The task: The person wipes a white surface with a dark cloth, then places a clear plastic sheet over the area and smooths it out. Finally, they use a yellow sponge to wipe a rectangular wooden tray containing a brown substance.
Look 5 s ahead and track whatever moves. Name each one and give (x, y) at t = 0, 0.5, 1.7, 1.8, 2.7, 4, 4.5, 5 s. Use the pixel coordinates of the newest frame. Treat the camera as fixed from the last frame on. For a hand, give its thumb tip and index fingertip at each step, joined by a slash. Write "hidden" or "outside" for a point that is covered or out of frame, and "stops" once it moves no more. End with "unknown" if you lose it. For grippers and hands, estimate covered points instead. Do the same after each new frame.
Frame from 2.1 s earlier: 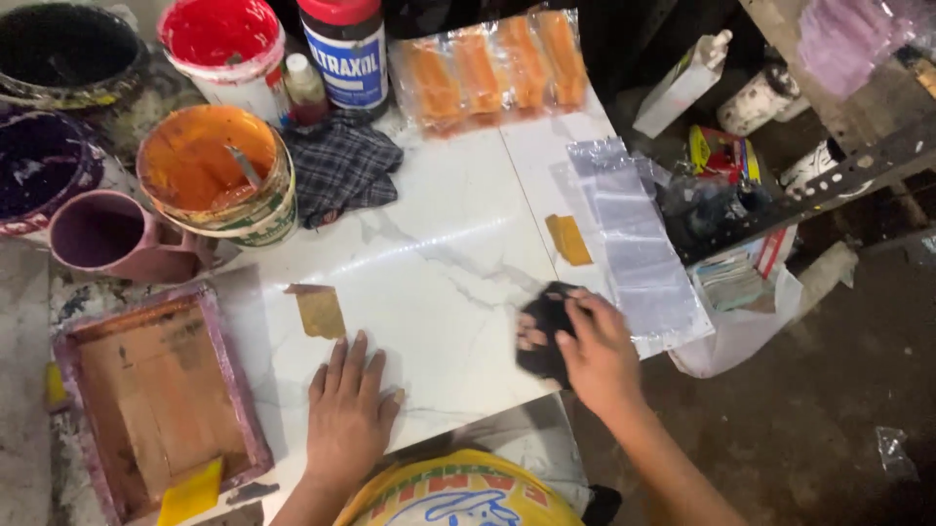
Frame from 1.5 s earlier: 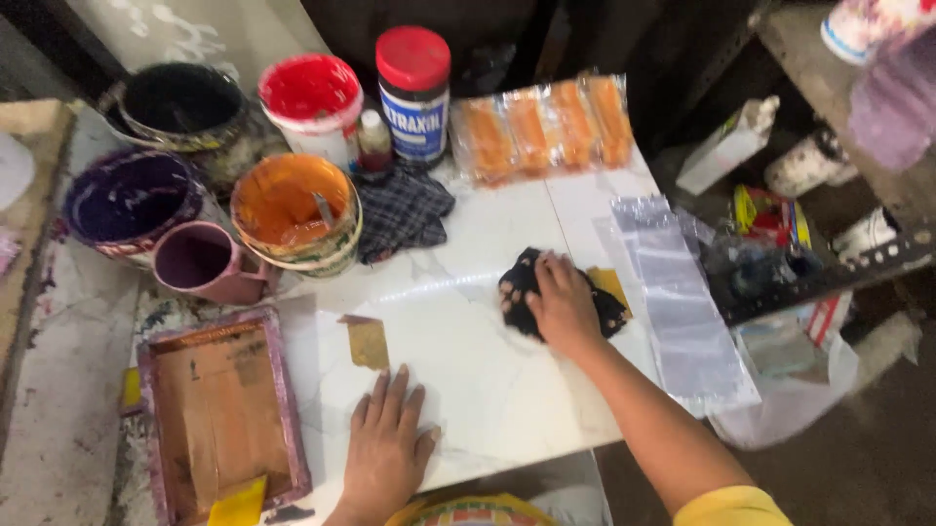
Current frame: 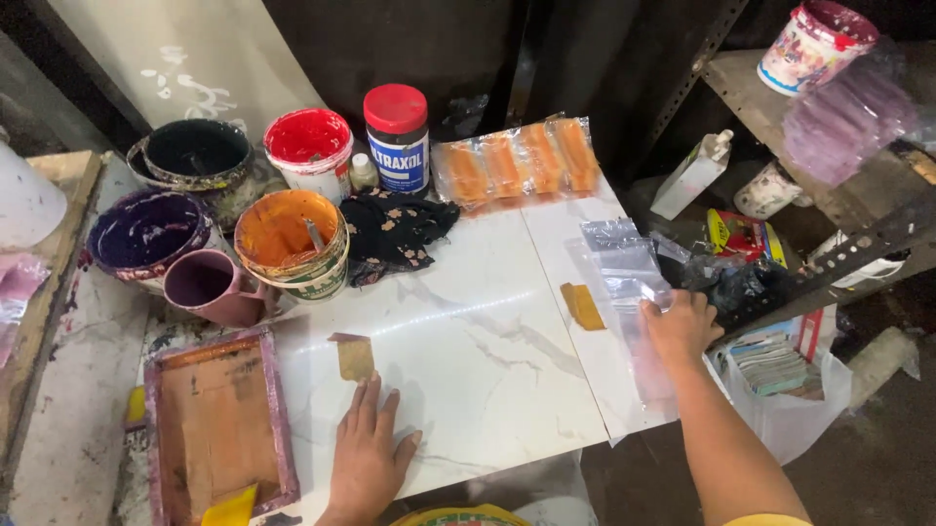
left hand: (416, 435)/(395, 395) (415, 433)/(396, 397) (630, 433)/(636, 376) (635, 424)/(637, 369) (638, 407)/(638, 383) (619, 378)/(623, 362) (611, 373)/(613, 369) (611, 385)/(612, 380)
right hand: (648, 303)/(672, 300) (663, 294)/(661, 295) (684, 333)/(666, 320) (690, 336)/(669, 318) (669, 342)/(656, 329) (691, 344)/(663, 314) (652, 350)/(648, 326) (657, 344)/(652, 322)

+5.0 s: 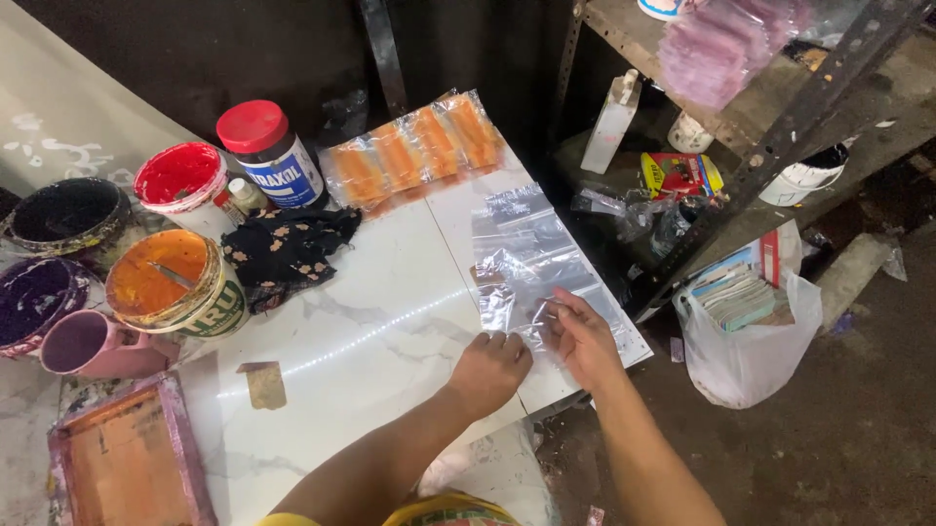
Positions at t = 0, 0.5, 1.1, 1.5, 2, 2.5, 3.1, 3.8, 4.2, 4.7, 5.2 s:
clear plastic sheet: (515, 281) (504, 274) (492, 274) (488, 275) (489, 277) (483, 272) (476, 275) (424, 265) (392, 284) (377, 291) (329, 310)
left hand: (520, 361)/(521, 356) (511, 323)/(507, 326) (521, 317)/(523, 320) (527, 321)/(522, 328) (533, 334)/(530, 335) (529, 318)/(527, 321) (531, 329)/(524, 328) (367, 273)/(374, 279) (320, 306)/(319, 312) (403, 320)/(387, 294) (352, 359)/(329, 339)
right hand: (559, 310)/(556, 288) (565, 309)/(560, 290) (554, 317)/(546, 319) (554, 312)/(553, 321) (569, 303)/(559, 321) (545, 320)/(550, 293) (562, 311)/(549, 322) (571, 299)/(572, 308) (613, 296)/(610, 298) (545, 308)/(543, 278) (533, 308)/(548, 287)

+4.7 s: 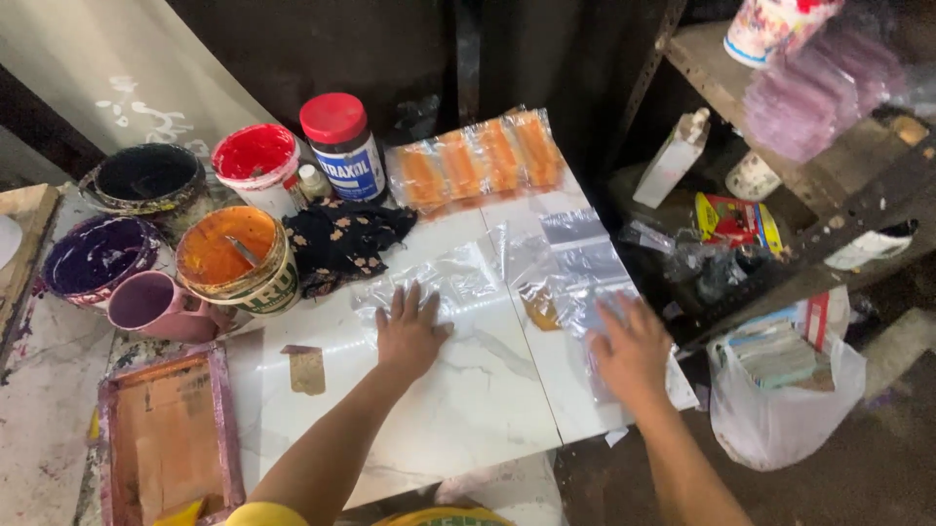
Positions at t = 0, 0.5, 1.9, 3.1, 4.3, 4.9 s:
clear plastic sheet: (427, 291) (381, 303) (392, 304) (407, 298) (412, 291) (404, 296)
clear plastic sheet: (573, 300) (579, 307) (593, 289) stops
left hand: (449, 324)/(436, 295) (393, 354)/(373, 331) (384, 350)/(362, 331) (381, 357)/(366, 339) (382, 355)/(372, 341) (380, 359)/(365, 329)
right hand: (594, 334)/(597, 304) (579, 332)/(594, 312) (467, 283)/(485, 257) (440, 327)/(444, 294) (414, 325)/(420, 310) (422, 312)/(423, 318)

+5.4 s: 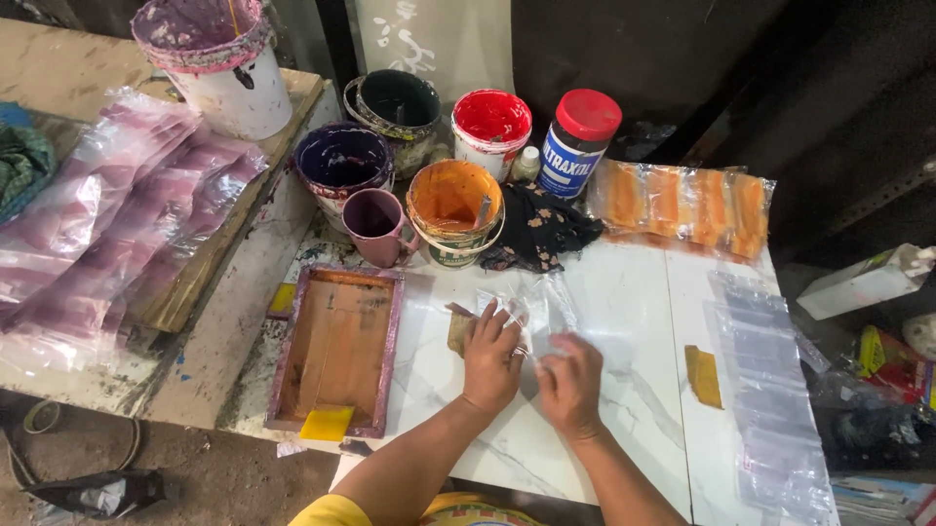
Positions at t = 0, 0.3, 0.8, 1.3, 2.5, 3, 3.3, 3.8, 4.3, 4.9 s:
clear plastic sheet: (538, 311) (543, 315) (541, 305) (542, 318) (591, 350) (591, 350) (591, 350) (591, 350) (602, 351) (584, 355)
clear plastic sheet: hidden hidden (498, 296) (510, 302) (479, 324) (595, 384) (637, 408) (738, 415) (749, 396) (770, 397)
left hand: (513, 349)/(522, 323) (521, 334)/(529, 318) (484, 309)/(504, 295) (484, 306)/(506, 299) (458, 324)/(502, 318) (559, 357)/(579, 348) (620, 339)/(624, 335) (712, 364)/(722, 348) (576, 330)/(580, 306) (526, 341)/(519, 336)
right hand: (542, 366)/(545, 362) (542, 364)/(569, 313) (551, 322)/(564, 297) (575, 316)/(565, 320) (628, 420)/(616, 425) (622, 421)/(620, 423) (684, 457)/(670, 452) (776, 455)/(776, 440) (805, 428)/(838, 423) (645, 400)/(664, 377)

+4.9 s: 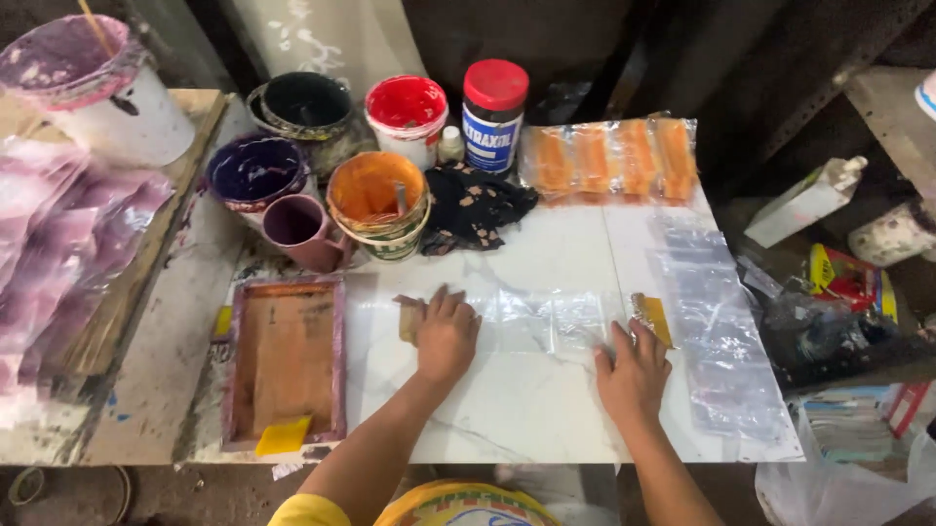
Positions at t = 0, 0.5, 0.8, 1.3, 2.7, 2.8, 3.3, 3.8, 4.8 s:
clear plastic sheet: (538, 320) (541, 318) (543, 316) (540, 319) (518, 324) stops
left hand: (475, 316)/(468, 313) (461, 320)/(441, 287) (458, 319)/(444, 289) (450, 319)/(440, 295) (418, 344)/(406, 314) (423, 344)/(407, 314) (424, 342)/(409, 313) (438, 307)/(426, 302) (421, 297)/(420, 290)
right hand: (598, 352)/(614, 326) (603, 348)/(618, 323) (601, 348)/(617, 321) (568, 371)/(571, 344) (605, 337)/(629, 320) (608, 338)/(627, 323) (622, 328)/(646, 313) (604, 298)/(614, 298) (624, 293)/(623, 307)

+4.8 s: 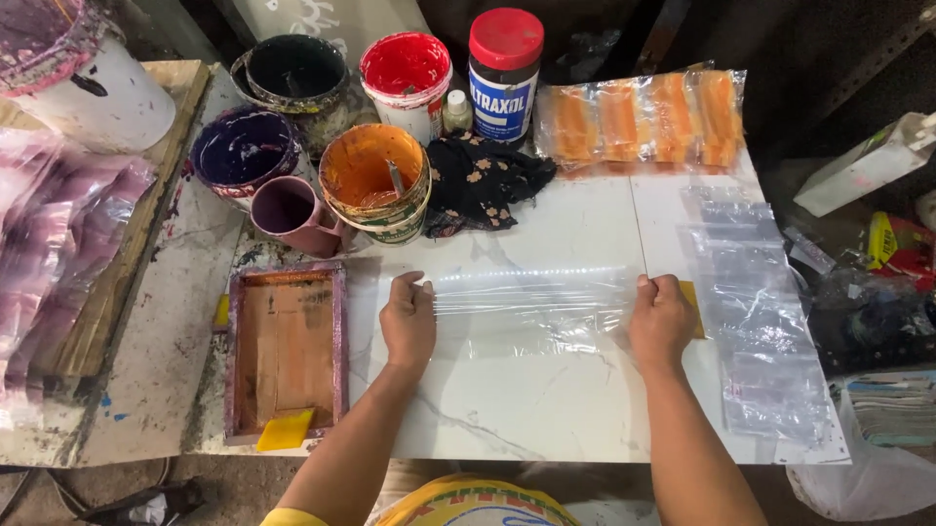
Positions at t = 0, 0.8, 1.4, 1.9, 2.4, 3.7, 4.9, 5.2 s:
clear plastic sheet: (532, 310) (533, 315) (532, 311) (532, 310) (534, 309) (535, 311) (528, 328) (528, 327)
left hand: (423, 288)/(423, 280) (423, 284)/(415, 293) (421, 308)/(424, 305) (421, 306)/(423, 303) (425, 320)/(421, 305) (418, 338)/(410, 312) (414, 348)/(406, 330) (412, 352)/(405, 333)
right hand: (650, 280)/(648, 294) (640, 282)/(649, 292) (644, 297)/(642, 309) (646, 299)/(642, 310) (642, 314)/(646, 308) (647, 332)/(657, 321) (644, 352)/(652, 342) (644, 352)/(650, 343)

